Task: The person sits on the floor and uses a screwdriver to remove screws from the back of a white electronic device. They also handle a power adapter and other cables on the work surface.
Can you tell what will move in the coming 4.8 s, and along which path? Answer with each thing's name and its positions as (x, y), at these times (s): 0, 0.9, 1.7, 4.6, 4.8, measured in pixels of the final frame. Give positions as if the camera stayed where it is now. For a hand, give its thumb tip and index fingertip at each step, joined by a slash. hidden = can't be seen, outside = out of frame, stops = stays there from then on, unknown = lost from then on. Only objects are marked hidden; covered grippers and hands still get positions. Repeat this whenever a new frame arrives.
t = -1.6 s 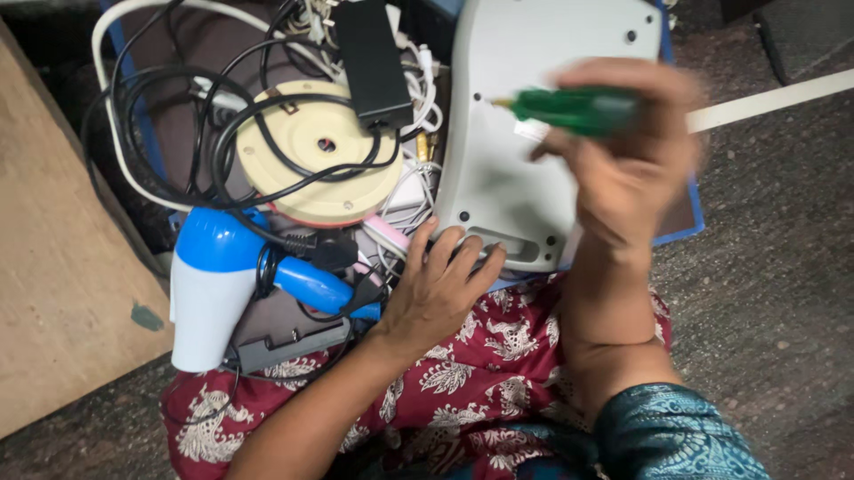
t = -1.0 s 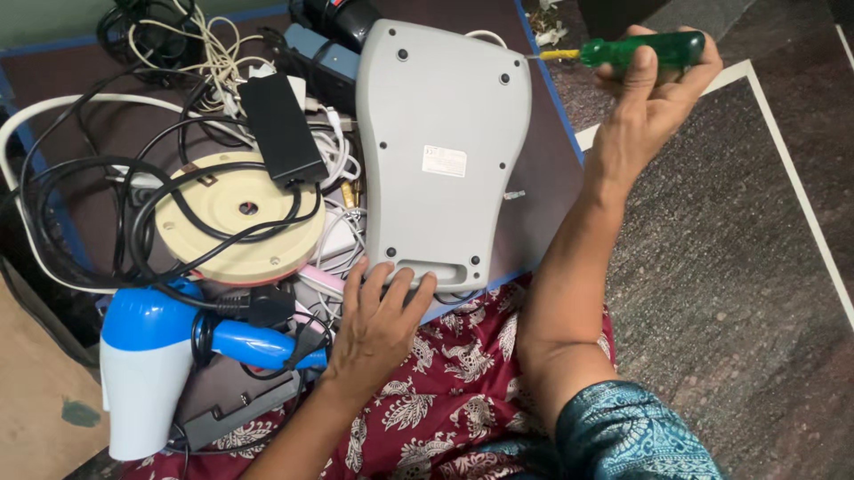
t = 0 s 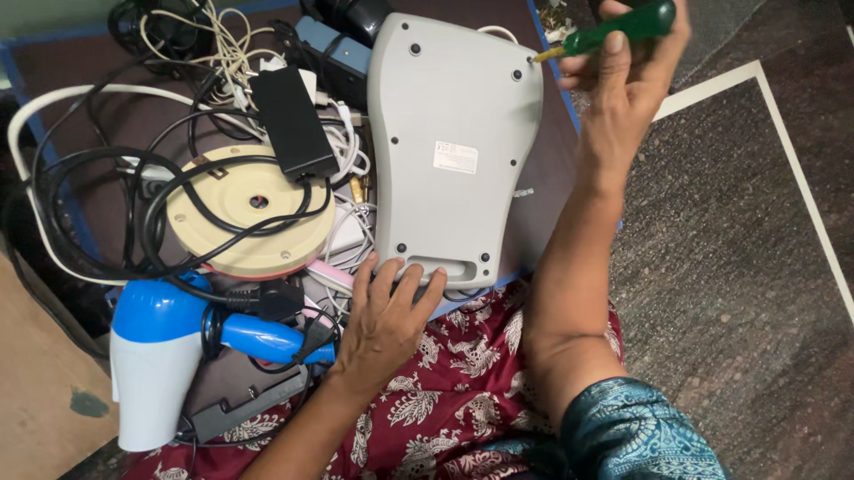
green-handled screwdriver: (603, 36) (611, 27) (612, 18) hidden hidden
right hand: (627, 39)/outside outside outside unknown

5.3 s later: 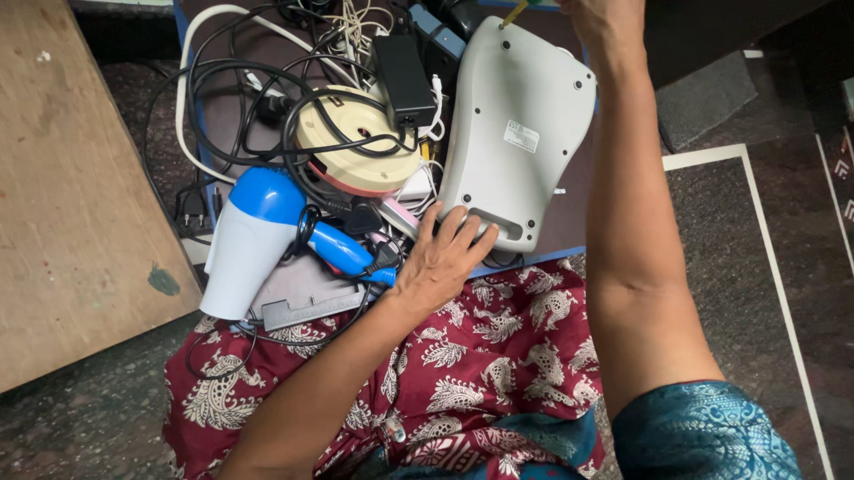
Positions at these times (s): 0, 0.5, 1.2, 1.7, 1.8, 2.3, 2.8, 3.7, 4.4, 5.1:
green-handled screwdriver: hidden hidden (631, 165) (612, 151) (609, 149) (605, 157) (603, 159) (617, 165) (575, 224) (577, 242)
left hand: (465, 252)/(491, 225) (458, 256)/(485, 228) (450, 271)/(475, 244) (448, 269)/(475, 240) (448, 268)/(474, 240) (445, 266)/(471, 238) (443, 268)/(469, 238) (443, 266)/(469, 237) (444, 261)/(468, 230) (448, 254)/(439, 217)

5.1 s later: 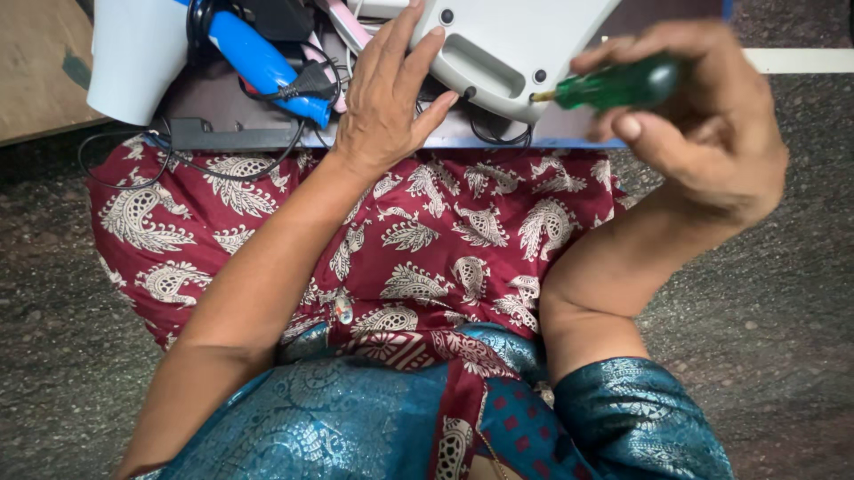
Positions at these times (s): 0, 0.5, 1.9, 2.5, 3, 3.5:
green-handled screwdriver: (607, 88) (621, 73) (657, 49) (497, 0) (498, 15) (503, 27)
left hand: (452, 97)/(436, 29) (450, 96)/(431, 27) (452, 91)/(423, 17) (449, 93)/(420, 19) (451, 94)/(430, 23) (453, 95)/(430, 21)
right hand: (628, 86)/(633, 34) (606, 73)/(656, 21) (665, 34)/outside (496, 9)/outside (461, 7)/outside (458, 31)/outside

